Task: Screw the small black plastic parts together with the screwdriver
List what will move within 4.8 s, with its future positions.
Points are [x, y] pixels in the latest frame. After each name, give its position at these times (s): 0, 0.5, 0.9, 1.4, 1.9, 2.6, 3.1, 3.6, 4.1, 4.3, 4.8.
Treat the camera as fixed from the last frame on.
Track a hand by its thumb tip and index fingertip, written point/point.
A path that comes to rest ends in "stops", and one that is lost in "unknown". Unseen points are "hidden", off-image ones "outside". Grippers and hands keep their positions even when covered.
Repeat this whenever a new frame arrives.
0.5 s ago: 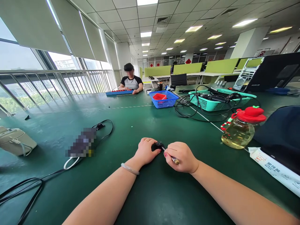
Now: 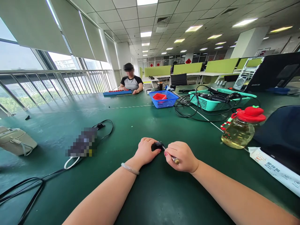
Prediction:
silver precision screwdriver: [171, 156] [173, 151] [172, 157] [171, 158] [171, 159] [170, 158] [170, 159] [170, 159] [170, 158] [171, 158] [173, 149]
right hand: [167, 152]/[170, 159] [169, 148]/[171, 156] [167, 154]/[170, 161] [166, 156]/[169, 162] [166, 156]/[168, 162] [166, 155]/[167, 161] [165, 156]/[167, 161] [166, 156]/[168, 161] [166, 156]/[167, 161] [166, 154]/[168, 160] [171, 146]/[171, 155]

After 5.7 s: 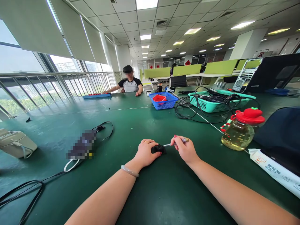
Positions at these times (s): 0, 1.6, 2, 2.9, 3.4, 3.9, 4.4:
small black plastic assembly: [157, 149] [165, 161] [165, 162] [163, 155] [162, 153] stops
left hand: [160, 153]/[159, 146] [168, 170]/[170, 160] [168, 169]/[170, 159] [164, 159]/[165, 152] [160, 156]/[164, 144] stops
right hand: [174, 135]/[172, 146] [170, 135]/[173, 131] [172, 137]/[171, 131] [171, 137]/[172, 131] [173, 135]/[177, 127] [168, 143]/[165, 134] [172, 136]/[173, 126]

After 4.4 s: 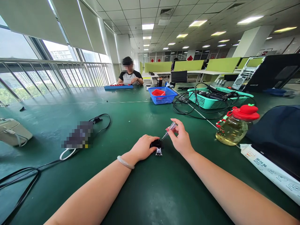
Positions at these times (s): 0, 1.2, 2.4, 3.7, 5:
small black plastic assembly: [157, 146] [156, 144] [156, 143] [103, 163] [59, 172]
left hand: [155, 148]/[160, 139] [157, 147]/[159, 137] [158, 142]/[159, 137] [110, 163]/[110, 160] [58, 163]/[63, 160]
right hand: [168, 129]/[170, 120] [166, 134]/[164, 124] [174, 125]/[180, 118] [176, 130]/[177, 122] [175, 130]/[177, 122]

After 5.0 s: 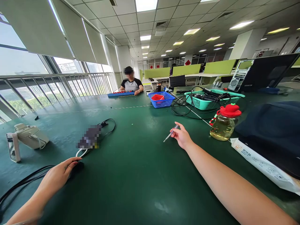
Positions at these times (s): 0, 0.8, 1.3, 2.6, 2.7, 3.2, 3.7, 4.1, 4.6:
small black plastic assembly: [76, 167] [76, 170] [82, 163] stops
left hand: [75, 160]/[78, 159] [70, 176]/[71, 166] [82, 164]/[86, 157] [82, 165]/[87, 155] [82, 165]/[87, 155] [82, 164]/[86, 155] [84, 165]/[85, 156] stops

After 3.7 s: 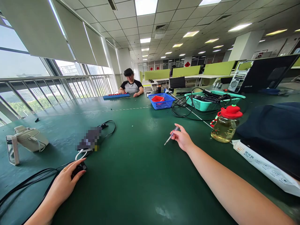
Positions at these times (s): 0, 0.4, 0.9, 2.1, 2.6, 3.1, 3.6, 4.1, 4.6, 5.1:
small black plastic assembly: [79, 168] [80, 168] [81, 168] [83, 170] [106, 158] [159, 143] [156, 143] stops
left hand: [83, 168]/[85, 158] [83, 168]/[84, 158] [85, 168]/[85, 158] [88, 170]/[87, 160] [109, 161]/[108, 150] [161, 146]/[162, 134] [159, 148]/[157, 141] stops

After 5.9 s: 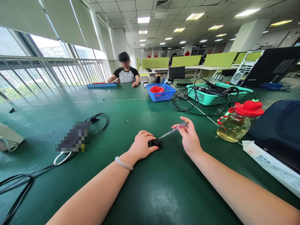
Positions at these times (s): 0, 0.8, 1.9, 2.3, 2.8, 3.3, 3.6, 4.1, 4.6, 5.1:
silver precision screwdriver: [172, 131] [172, 132] [170, 134] [170, 135] [171, 135] [171, 136] [171, 135] [171, 134] [169, 137] [173, 138]
right hand: [178, 124]/[180, 119] [175, 124]/[176, 118] [172, 126]/[173, 124] [173, 125]/[175, 122] [174, 125]/[176, 124] [173, 125]/[176, 125] [174, 125]/[176, 124] [175, 125]/[176, 124] [173, 126]/[174, 124] [177, 127]/[177, 122]

